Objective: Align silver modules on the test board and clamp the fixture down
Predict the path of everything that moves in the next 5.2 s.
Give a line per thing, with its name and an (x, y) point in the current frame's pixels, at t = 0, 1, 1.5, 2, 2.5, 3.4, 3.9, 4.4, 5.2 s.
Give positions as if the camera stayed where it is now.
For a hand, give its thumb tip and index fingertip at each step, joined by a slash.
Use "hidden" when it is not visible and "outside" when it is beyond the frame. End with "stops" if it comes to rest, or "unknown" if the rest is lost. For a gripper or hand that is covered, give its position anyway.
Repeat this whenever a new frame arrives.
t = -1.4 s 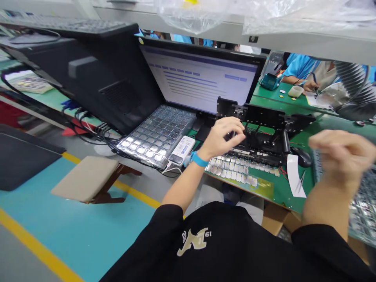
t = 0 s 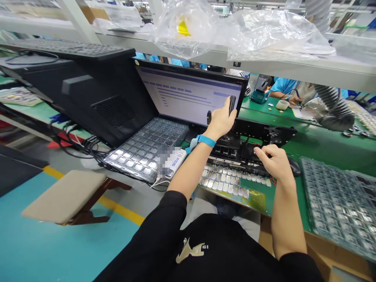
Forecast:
small silver module: hidden hidden (195, 143) (157, 129) (160, 132) hidden hidden hidden hidden
small silver module: hidden hidden (235, 153) (169, 130) (169, 133) hidden hidden hidden hidden
small silver module: hidden hidden hidden hidden hidden hidden (172, 135) (150, 126) (150, 130)
small silver module: hidden hidden hidden hidden hidden hidden (224, 152) (162, 126) (151, 129)
left hand: (237, 109)/(235, 98) (215, 148)/(215, 146) (193, 144)/(195, 140) (160, 129)/(160, 127) (162, 131)/(162, 129) (222, 150)/(223, 150) (169, 137)/(173, 133) (148, 127)/(148, 125) (150, 128)/(151, 129)
right hand: (255, 149)/(267, 162) (235, 153)/(238, 153) (233, 155)/(234, 155) (170, 131)/(168, 132) (169, 133)/(169, 134) (229, 152)/(231, 152) (223, 155)/(225, 157) (162, 127)/(160, 128) (152, 131)/(150, 132)

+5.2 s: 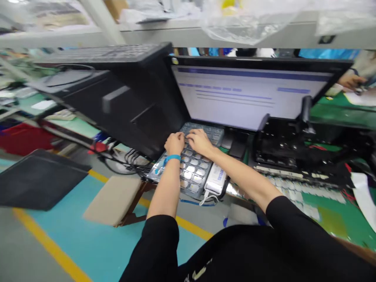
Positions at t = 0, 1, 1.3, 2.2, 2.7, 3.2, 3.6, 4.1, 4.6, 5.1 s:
small silver module: hidden (304, 210) (313, 213) hidden hidden hidden hidden hidden hidden hidden
left hand: (183, 135)/(183, 135) (292, 215)/(294, 207) (305, 221)/(305, 213) (278, 162)/(277, 159) (277, 163)/(278, 161) (278, 163)/(278, 162) (279, 166)/(279, 161) (292, 216)/(292, 210) (294, 212)/(296, 208) (257, 157)/(259, 154)
right hand: (189, 140)/(186, 140) (314, 224)/(310, 215) (318, 226)/(311, 219) (289, 164)/(284, 161) (286, 164)/(280, 162) (285, 164)/(280, 163) (294, 170)/(290, 164) (304, 222)/(296, 213) (307, 219)/(301, 212) (270, 164)/(266, 158)

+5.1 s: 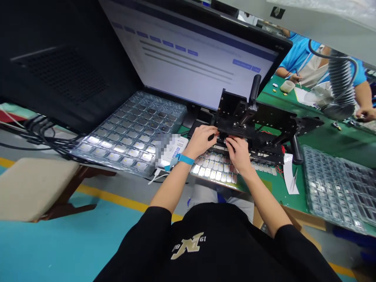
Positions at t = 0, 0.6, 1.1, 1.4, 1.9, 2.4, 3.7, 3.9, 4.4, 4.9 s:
black toggle clamp handle: (254, 89) (254, 89) (254, 89) (254, 89) (255, 86) (250, 130) (260, 83) (261, 83) (260, 83) (262, 87)
left hand: (216, 137)/(219, 134) (217, 139)/(221, 137) (217, 138)/(220, 137) (216, 138)/(220, 137) (217, 138)/(219, 136) (212, 133)/(214, 126) (262, 96)/(257, 88) (261, 96)/(259, 89) (259, 96)/(258, 88) (260, 103)/(259, 90)
right hand: (227, 143)/(225, 139) (227, 142)/(224, 140) (227, 141)/(223, 140) (229, 146)/(226, 142) (249, 94)/(258, 76) (245, 124)/(242, 120) (233, 152)/(229, 143) (235, 150)/(231, 142) (235, 149)/(231, 143) (256, 159)/(249, 157)

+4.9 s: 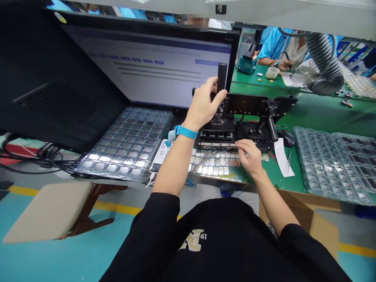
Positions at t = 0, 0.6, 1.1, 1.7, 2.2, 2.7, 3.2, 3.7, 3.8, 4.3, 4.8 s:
black toggle clamp handle: (222, 78) (218, 125) (218, 131) (218, 130) (218, 125) stops
black toggle clamp handle: (273, 129) (273, 129) (273, 133) (285, 87) (279, 84) stops
small silver module: hidden hidden hidden hidden hidden hidden (190, 139) (159, 115) (160, 115) (160, 119) hidden
small silver module: hidden hidden hidden hidden hidden hidden (246, 156) (167, 112) (167, 113) (165, 115) hidden
left hand: (225, 93)/(224, 82) (225, 119)/(224, 123) (224, 123)/(224, 128) (222, 126)/(224, 124) (253, 143)/(251, 136) (253, 136)/(250, 138) (188, 137)/(189, 136) (162, 117)/(162, 114) (162, 117)/(162, 115) (162, 119)/(163, 116) (164, 118)/(166, 115)
right hand: (240, 148)/(234, 147) (275, 140)/(275, 134) (264, 140)/(263, 135) (281, 96)/(288, 83) (256, 139)/(256, 135) (258, 139)/(257, 136) (239, 150)/(237, 150) (169, 112)/(166, 113) (168, 112)/(164, 113) (169, 114)/(164, 115) (169, 137)/(159, 126)

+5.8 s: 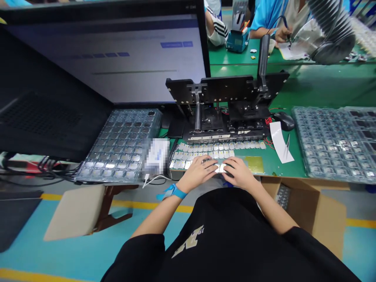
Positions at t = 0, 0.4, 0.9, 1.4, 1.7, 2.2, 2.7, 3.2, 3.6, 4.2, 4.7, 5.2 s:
black toggle clamp handle: (198, 117) (198, 117) (198, 117) (198, 117) (198, 117) (198, 117) (198, 117) (199, 122) (200, 126) (197, 125) stops
black toggle clamp handle: (263, 56) (263, 56) (263, 56) (263, 56) (263, 56) (263, 56) (263, 56) (279, 54) (264, 120) (260, 124) (258, 123) (259, 114)
small silver module: (217, 168) (221, 156) hidden hidden hidden hidden hidden hidden hidden hidden hidden hidden
small silver module: (223, 168) (232, 158) hidden hidden hidden hidden hidden hidden hidden hidden hidden hidden
left hand: (215, 173)/(218, 168) (220, 160)/(224, 154) (241, 129)/(241, 125) (241, 128)/(241, 126) (241, 128)/(241, 126) (241, 127)/(241, 126) (242, 128)/(243, 125) (219, 130)/(224, 126) (214, 121)/(217, 124) (210, 119)/(211, 123) stops
right hand: (224, 173)/(222, 171) (236, 163)/(233, 160) (250, 128)/(246, 126) (251, 127)/(246, 126) (250, 127)/(246, 127) (250, 126)/(248, 127) (280, 94)/(283, 81) (270, 55)/(274, 32) (254, 120)/(256, 124) (255, 128)/(252, 129) (255, 129)/(249, 128) (334, 167)/(327, 161)

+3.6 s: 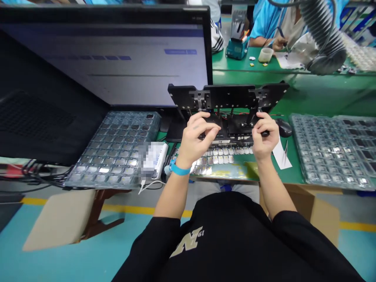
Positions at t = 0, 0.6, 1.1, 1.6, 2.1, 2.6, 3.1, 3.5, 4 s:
black toggle clamp handle: (201, 133) (197, 132) (195, 133) (196, 133) (195, 132) (197, 125) stops
small silver module: hidden hidden hidden hidden (351, 181) (249, 165) (246, 167) stops
left hand: (216, 128)/(219, 131) (211, 127)/(212, 130) (210, 128)/(209, 132) (212, 129)/(211, 132) (209, 129)/(209, 131) (235, 172)/(233, 157) (242, 181)/(247, 172) (244, 183)/(247, 171) (246, 182)/(248, 171)
right hand: (255, 129)/(257, 132) (256, 136)/(253, 137) (256, 137)/(250, 136) (330, 174)/(323, 169) (350, 182)/(343, 178) (249, 165)/(248, 163) (309, 140)/(304, 136) (317, 129)/(315, 126) (318, 123)/(321, 120)

